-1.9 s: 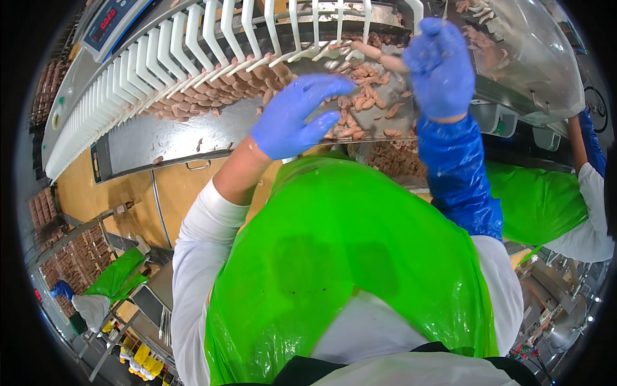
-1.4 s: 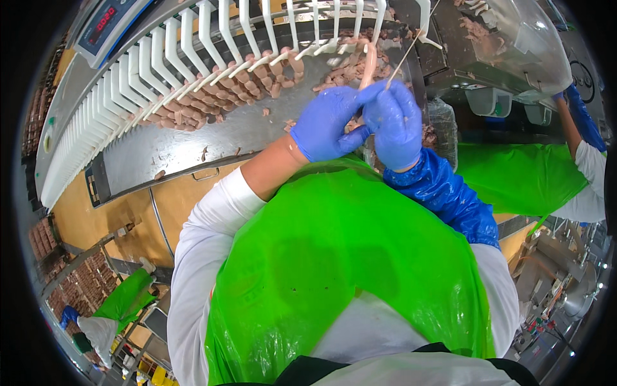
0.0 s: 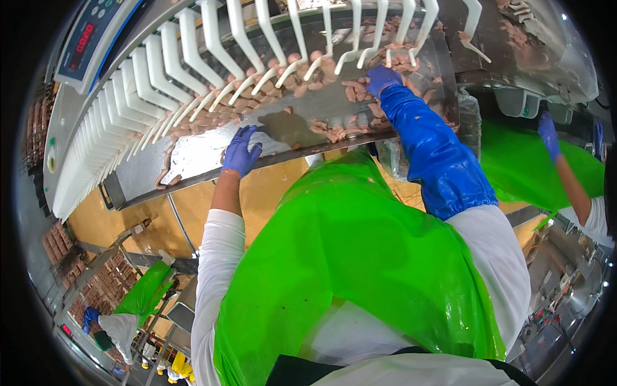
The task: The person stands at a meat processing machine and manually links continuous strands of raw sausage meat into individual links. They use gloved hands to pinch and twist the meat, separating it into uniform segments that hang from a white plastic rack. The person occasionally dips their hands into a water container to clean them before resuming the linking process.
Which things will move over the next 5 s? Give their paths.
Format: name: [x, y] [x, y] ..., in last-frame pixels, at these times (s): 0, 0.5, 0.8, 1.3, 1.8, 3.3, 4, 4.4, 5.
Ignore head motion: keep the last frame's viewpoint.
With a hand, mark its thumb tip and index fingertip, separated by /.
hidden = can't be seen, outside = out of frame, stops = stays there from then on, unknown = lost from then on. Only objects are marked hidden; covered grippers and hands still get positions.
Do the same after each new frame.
pile of sausage meat scraps: [371, 92] [394, 93] [404, 88] [374, 106] [378, 109] [414, 121] [381, 140] [442, 119] [442, 119]
left hand: [255, 146]/[251, 127] [326, 123]/[323, 102] [231, 135]/[231, 128] [268, 139]/[265, 125] [209, 142]/[207, 138] [421, 143]/[427, 116] [416, 122]/[412, 112] [464, 114]/[466, 101] [425, 112]/[418, 117]
right hand: [369, 81]/[371, 77] [329, 121]/[324, 112] [372, 100]/[373, 88] [384, 108]/[389, 103] [417, 89]/[426, 82] [428, 96]/[428, 96] [429, 116]/[414, 113] [483, 136]/[474, 131] [433, 207]/[428, 201]

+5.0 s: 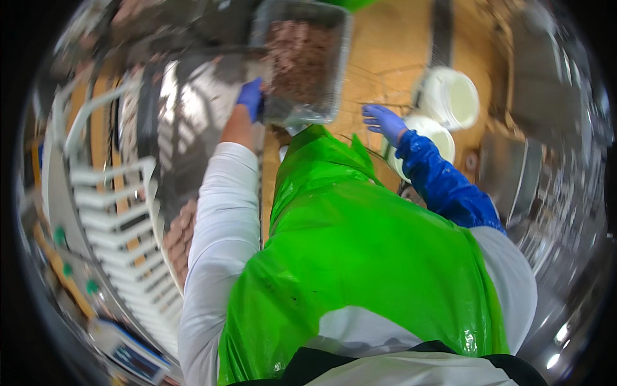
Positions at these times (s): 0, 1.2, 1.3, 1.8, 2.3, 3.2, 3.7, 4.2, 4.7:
left hand: [259, 82]/[265, 90] [413, 142]/[404, 139] [412, 140]/[405, 141] [436, 169]/[436, 164] [273, 245]/[265, 237] [238, 281]/[233, 280] [237, 245]/[235, 239] [237, 238]/[229, 233] [242, 236]/[236, 233]
right hand: [370, 106]/[364, 106] [411, 136]/[406, 137] [411, 132]/[407, 132] [399, 144]/[397, 141] [419, 131]/[418, 131] [294, 209]/[287, 200] [270, 212]/[264, 200] [194, 92]/[186, 93] [145, 78]/[145, 73]

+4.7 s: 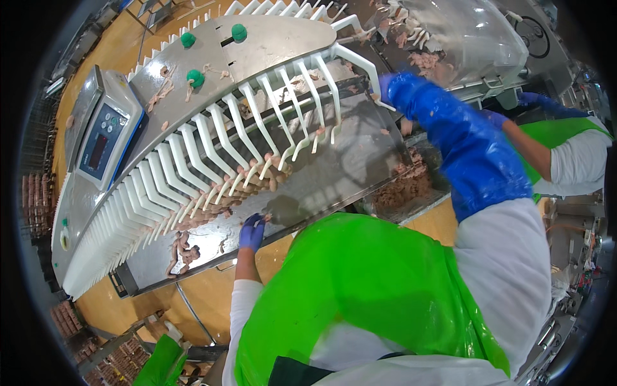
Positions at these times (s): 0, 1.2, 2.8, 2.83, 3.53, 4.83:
long strand of sausage links: hidden hidden [362, 112] [362, 112] [354, 123] [366, 116]
left hand: [262, 223]/[259, 218] [233, 264]/[229, 260] [365, 191]/[369, 167] [364, 189]/[367, 167] [331, 165]/[320, 146] [301, 196]/[297, 192]
right hand: [368, 94]/[368, 90] [393, 60]/[369, 55] [364, 186]/[360, 181] [363, 185]/[360, 178] [338, 160]/[330, 155] [340, 175]/[338, 167]

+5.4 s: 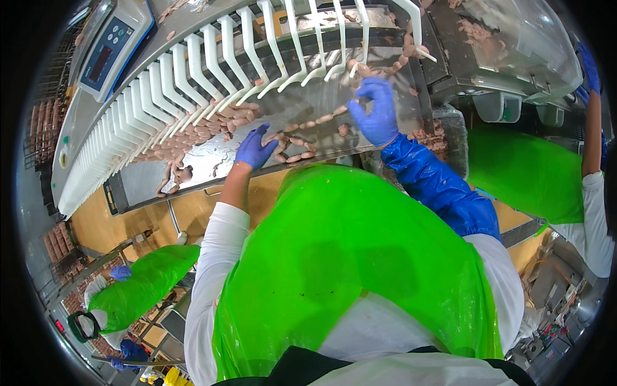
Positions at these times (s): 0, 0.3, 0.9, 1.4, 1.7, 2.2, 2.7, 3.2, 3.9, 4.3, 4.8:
long strand of sausage links: [381, 69] [377, 68] [382, 73] [366, 82] [373, 76] [370, 80] [372, 74] [373, 76] [376, 76] [371, 75] [365, 77]
short chain of sausage links: [294, 140] [299, 137] [299, 137] [299, 137] [299, 137] [299, 137] [299, 137] [299, 137] [299, 137] [299, 137] [314, 136]
left hand: [275, 139]/[270, 127] [299, 130]/[299, 111] [322, 126]/[326, 129] [253, 152]/[249, 147] [343, 143]/[346, 122] [344, 137]/[338, 140] [322, 127]/[327, 130] [311, 127]/[314, 129] [339, 133]/[331, 125] [331, 132]/[331, 113] [297, 148]/[292, 139]
right hand: [352, 102]/[359, 92] [339, 93]/[335, 89] [326, 128]/[327, 123] [369, 121]/[367, 119] [350, 115]/[341, 109] [358, 127]/[362, 124] [366, 106]/[367, 105] [344, 100]/[334, 92] [335, 117]/[322, 116] [329, 107]/[320, 100] [352, 137]/[351, 128]

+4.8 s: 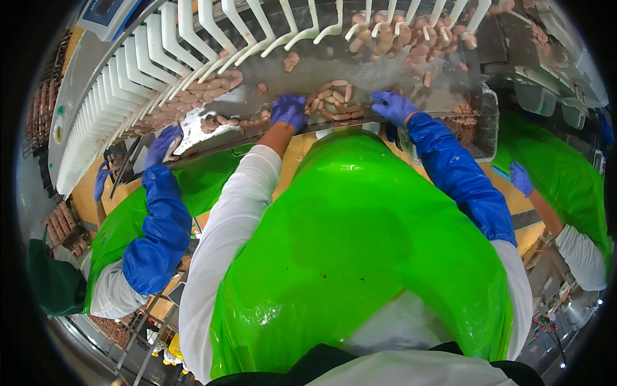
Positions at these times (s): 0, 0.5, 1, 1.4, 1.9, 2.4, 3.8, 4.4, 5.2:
short chain of sausage links: [330, 101] [301, 111] [292, 90] [308, 107] [315, 68] [308, 87] [331, 83] [324, 90] [324, 77]
left hand: [308, 114]/[302, 103] [279, 107]/[279, 109] [181, 117]/[184, 117] [294, 104]/[287, 80] [314, 68]/[324, 68] [275, 79]/[282, 83] [321, 84]/[329, 81] [263, 96]/[264, 96] [214, 99]/[212, 94]
right hand: [374, 106]/[374, 95] [325, 113]/[322, 104] [353, 86]/[358, 82] [334, 84]/[327, 83] [328, 88]/[327, 72] [335, 93]/[338, 86] [351, 102]/[344, 80] [376, 98]/[375, 92] [419, 83]/[419, 81]

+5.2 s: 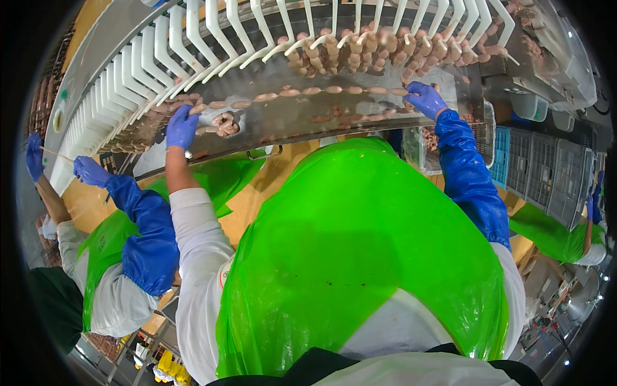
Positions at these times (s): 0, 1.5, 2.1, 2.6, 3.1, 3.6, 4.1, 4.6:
short chain of sausage links: [304, 93] [247, 105] stops
pair of small sausage links: hidden hidden [376, 94] [340, 20] outside hidden outside hidden
left hand: [198, 114]/[197, 109] [380, 92]/[379, 77] [366, 100]/[359, 113] [381, 97]/[368, 104] [274, 92]/[279, 111] [298, 112]/[303, 123] [317, 111]/[320, 122] [353, 91]/[352, 85]
right hand: [405, 96]/[406, 94] [357, 97]/[351, 87] [397, 96]/[395, 90] [381, 100]/[383, 96] [411, 72]/[418, 75] unknown

